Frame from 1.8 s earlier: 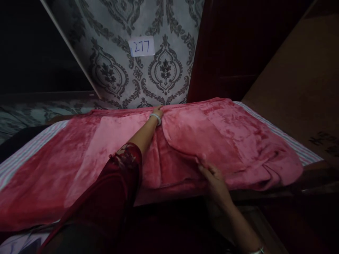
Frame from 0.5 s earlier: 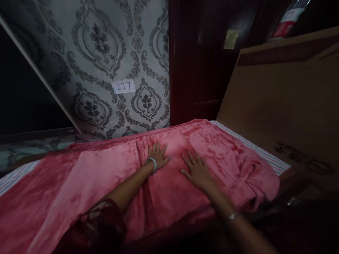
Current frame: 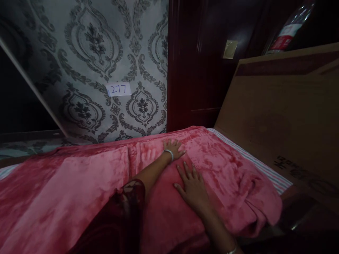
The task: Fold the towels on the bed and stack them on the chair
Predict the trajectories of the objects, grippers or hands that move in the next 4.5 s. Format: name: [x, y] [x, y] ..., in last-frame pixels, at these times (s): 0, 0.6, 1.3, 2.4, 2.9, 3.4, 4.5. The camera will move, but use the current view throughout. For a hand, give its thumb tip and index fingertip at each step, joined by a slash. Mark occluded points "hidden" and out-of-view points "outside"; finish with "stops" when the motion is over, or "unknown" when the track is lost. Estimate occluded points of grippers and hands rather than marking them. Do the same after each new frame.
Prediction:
small pink plush towel: [130, 194] [130, 194] [130, 194] [130, 194] [130, 194] [124, 211] [148, 186]
left hand: [185, 151]/[181, 143] [169, 152]/[166, 144] [156, 172]/[155, 159] [131, 161]/[131, 151] unknown
right hand: [175, 183]/[178, 166] [176, 184]/[178, 168] [155, 216]/[152, 191] outside/[91, 230] outside/[98, 230] outside [178, 200]/[181, 180]

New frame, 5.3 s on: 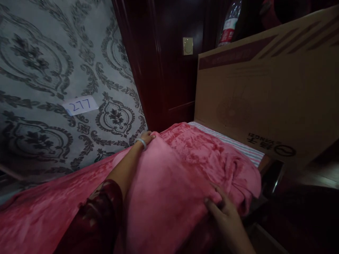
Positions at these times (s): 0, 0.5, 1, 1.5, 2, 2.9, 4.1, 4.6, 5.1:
small pink plush towel: [164, 194] [164, 191] [152, 190] [87, 203] [119, 224] [114, 231] stops
right hand: [204, 195]/[204, 184] [202, 188]/[204, 177] [198, 191]/[199, 178] [133, 148]/[131, 132] [179, 228]/[163, 211] [99, 179]/[107, 177] [133, 170]/[138, 172] [134, 168]/[138, 173] [110, 180]/[113, 176]

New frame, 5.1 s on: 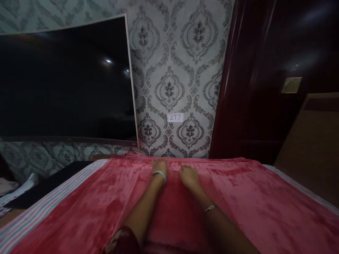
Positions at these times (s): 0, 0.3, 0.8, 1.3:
left hand: [167, 165]/[165, 161] [171, 178]/[172, 173] [166, 177]/[165, 171] [145, 184]/[139, 185]
right hand: [183, 169]/[182, 169] [177, 180]/[174, 174] [187, 181]/[187, 175] [207, 187]/[209, 178]

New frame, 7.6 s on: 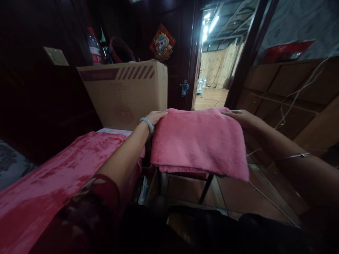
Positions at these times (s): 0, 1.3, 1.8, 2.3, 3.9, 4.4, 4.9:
small pink plush towel: [199, 141] [177, 146] [177, 146] [177, 146] [177, 146] [177, 146] hidden
large pink fleece blanket: [53, 194] [53, 194] [53, 194] [53, 194] [53, 194] outside outside
left hand: [171, 113]/[168, 116] [189, 125]/[185, 117] [147, 160]/[144, 141] outside unknown
right hand: [222, 113]/[220, 118] [197, 122]/[198, 116] [199, 124]/[200, 113] unknown

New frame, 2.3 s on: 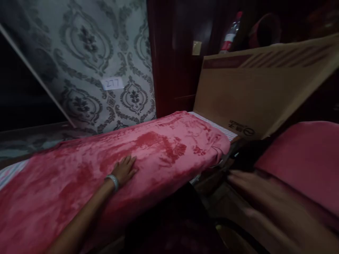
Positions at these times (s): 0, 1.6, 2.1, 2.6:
large pink fleece blanket: [122, 169] [122, 169] [135, 153] [140, 161]

